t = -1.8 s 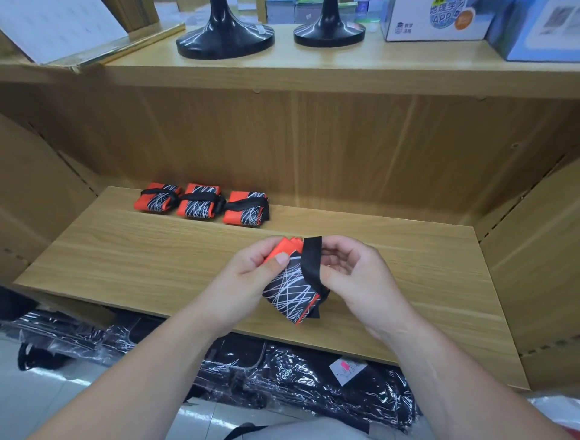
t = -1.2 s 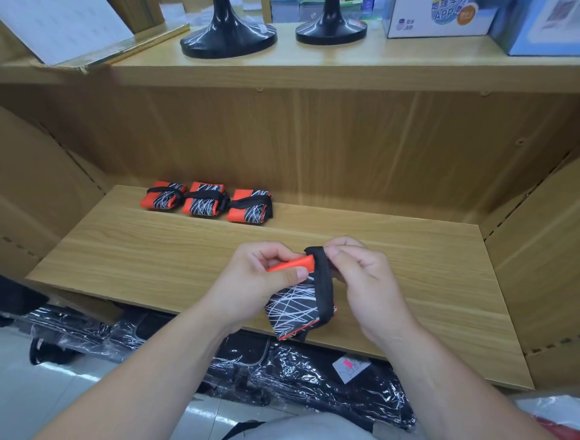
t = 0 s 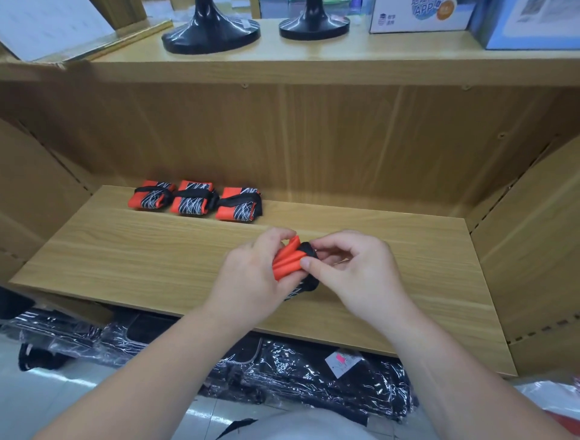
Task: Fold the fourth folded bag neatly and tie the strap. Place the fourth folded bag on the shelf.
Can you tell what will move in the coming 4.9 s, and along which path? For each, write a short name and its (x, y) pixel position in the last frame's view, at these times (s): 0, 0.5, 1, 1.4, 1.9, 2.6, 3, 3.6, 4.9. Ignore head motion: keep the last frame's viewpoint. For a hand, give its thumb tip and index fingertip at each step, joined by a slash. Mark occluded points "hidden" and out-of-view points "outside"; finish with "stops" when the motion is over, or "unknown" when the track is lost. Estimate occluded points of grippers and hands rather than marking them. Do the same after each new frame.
red tote bag with black patterned trim and straps: (294, 266) (302, 270) (299, 273) (297, 270) (302, 277) (300, 276) (305, 275) (292, 254) (273, 204)
left hand: (309, 270)/(293, 236) (304, 274)/(306, 249) (307, 274)/(310, 252) (300, 268)/(299, 239) (303, 261)/(302, 221) (299, 250)/(292, 219) (300, 236)/(311, 222) (269, 228)/(276, 235) (216, 214)/(224, 203)
right hand: (301, 264)/(307, 249) (317, 242)/(314, 248) (301, 264)/(303, 246) (308, 254)/(307, 236) (312, 249)/(301, 248) (311, 239)/(312, 237) (297, 255)/(311, 225) (299, 261)/(303, 240) (270, 226)/(281, 195)

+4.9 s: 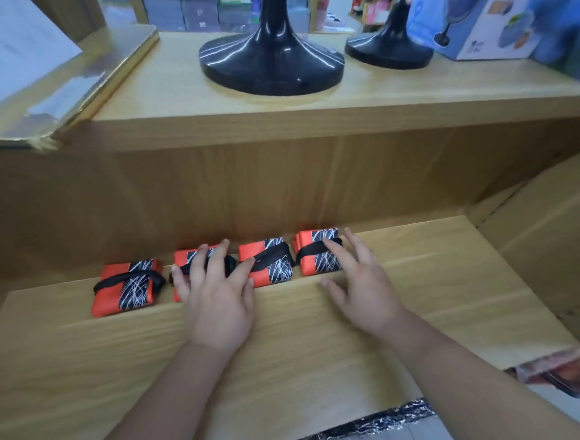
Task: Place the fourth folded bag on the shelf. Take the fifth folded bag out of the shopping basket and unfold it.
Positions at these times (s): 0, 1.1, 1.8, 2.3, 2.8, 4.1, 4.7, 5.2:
red tote bag with black patterned trim and straps: hidden (514, 344) (514, 344) (514, 344) (495, 337) outside outside outside
left hand: (248, 285)/(250, 266) outside outside (532, 332)/(510, 316) (497, 330)/(478, 322) outside outside outside
right hand: (325, 279)/(325, 239) outside outside (542, 317)/(536, 315) (509, 311)/(506, 309) outside outside outside

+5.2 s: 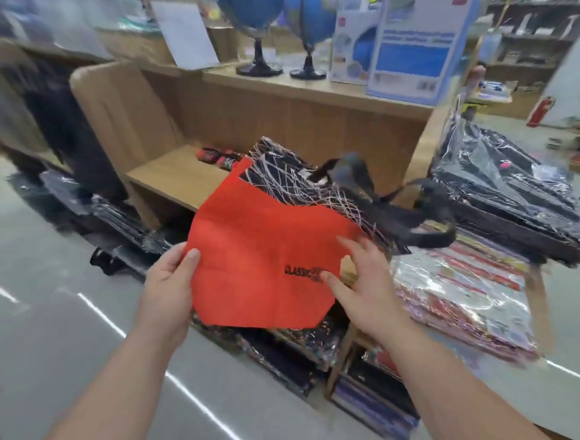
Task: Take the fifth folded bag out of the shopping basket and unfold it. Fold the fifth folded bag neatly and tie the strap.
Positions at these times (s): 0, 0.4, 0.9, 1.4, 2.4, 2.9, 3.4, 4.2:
red tote bag with black patterned trim and straps: (276, 245) (269, 220) (260, 222) (256, 224) (263, 218) (265, 219) (260, 208) (263, 219)
left hand: (197, 251)/(211, 244) (207, 207)/(215, 207) (211, 197)/(215, 197) (202, 210)/(205, 208) (210, 212)/(198, 207) (209, 230)/(219, 218) (208, 200)/(212, 195) (218, 201)/(220, 193)
right hand: (323, 272)/(335, 236) (287, 227)/(301, 209) (284, 240)/(290, 227) (245, 262)/(266, 236) (279, 236)/(285, 232) (258, 248)/(280, 233) (278, 232)/(278, 230) (283, 229)/(280, 222)

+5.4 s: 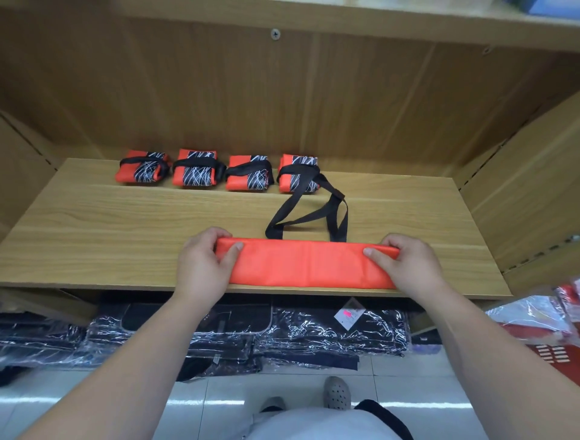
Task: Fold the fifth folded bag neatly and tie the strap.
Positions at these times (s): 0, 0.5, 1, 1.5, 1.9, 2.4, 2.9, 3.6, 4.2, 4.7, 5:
red tote bag with black patterned trim and straps: (308, 262) (310, 268) (305, 261) (294, 233) (361, 245) (359, 248) (360, 251) (361, 247) (347, 248) (366, 242) (356, 243)
left hand: (238, 244)/(231, 238) (249, 252)/(234, 246) (239, 243)/(216, 216) (248, 202)/(252, 187) (365, 244)/(362, 213) (391, 274)/(366, 246) (381, 293)/(367, 256) (352, 244)/(352, 242) (346, 235)/(319, 236) (361, 223)/(365, 210) (349, 222)/(355, 211)
right hand: (365, 250)/(379, 258) (318, 289)/(305, 270) (311, 290)/(299, 263) (333, 254)/(322, 244) (380, 268)/(375, 245) (388, 269)/(384, 237) (389, 290)/(380, 262) (367, 247)/(367, 238) (349, 233)/(345, 224) (372, 258)/(365, 222) (400, 257)/(406, 258)

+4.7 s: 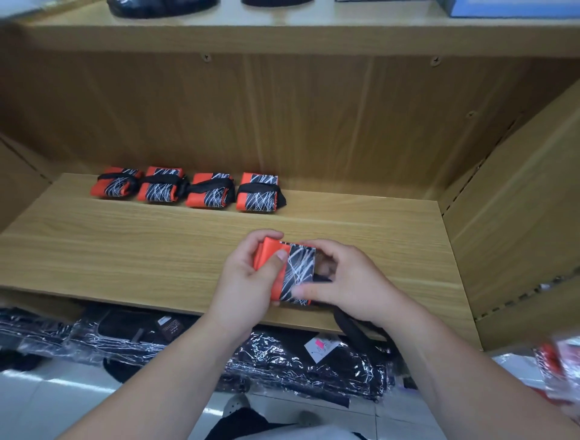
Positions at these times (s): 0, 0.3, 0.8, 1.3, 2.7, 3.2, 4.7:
red tote bag with black patterned trim and straps: (286, 271) (269, 272) (255, 256) (284, 238) (254, 207) (271, 278) (300, 295)
left hand: (283, 249)/(284, 236) (265, 249)/(268, 236) (250, 234)/(249, 222) (277, 213)/(278, 198) (242, 188)/(238, 175) (278, 267)/(262, 246) (307, 280)/(294, 266)
right hand: (292, 290)/(293, 248) (323, 292)/(328, 293) (317, 306)/(314, 242) (379, 220)/(299, 255) (325, 280)/(333, 271) (302, 284)/(301, 294) (363, 239)/(356, 243)

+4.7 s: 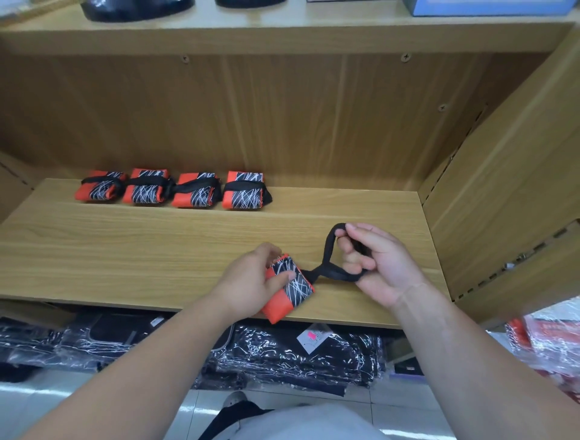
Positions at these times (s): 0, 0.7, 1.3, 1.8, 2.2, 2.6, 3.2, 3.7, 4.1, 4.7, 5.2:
red tote bag with black patterned trim and straps: (286, 287) (262, 283) (267, 272) (268, 271) (267, 250) (274, 245) (295, 225) (296, 226) (299, 238) (297, 231) (297, 223)
left hand: (293, 272)/(281, 260) (280, 271)/(269, 269) (278, 267)/(249, 236) (276, 261)/(251, 231) (268, 236)/(252, 224) (260, 215)/(256, 214) (297, 221)/(294, 202) (276, 208)/(292, 218) (285, 222)/(300, 223) (280, 221)/(293, 211) (279, 210)/(293, 219)
right hand: (344, 230)/(337, 235) (382, 196)/(312, 220) (300, 257)/(292, 256) (280, 260)/(282, 255) (300, 226)/(280, 224) (290, 219)/(282, 218) (292, 226)/(308, 209) (313, 217)/(315, 223) (300, 242)/(308, 229) (314, 224)/(299, 233) (310, 217)/(317, 227)

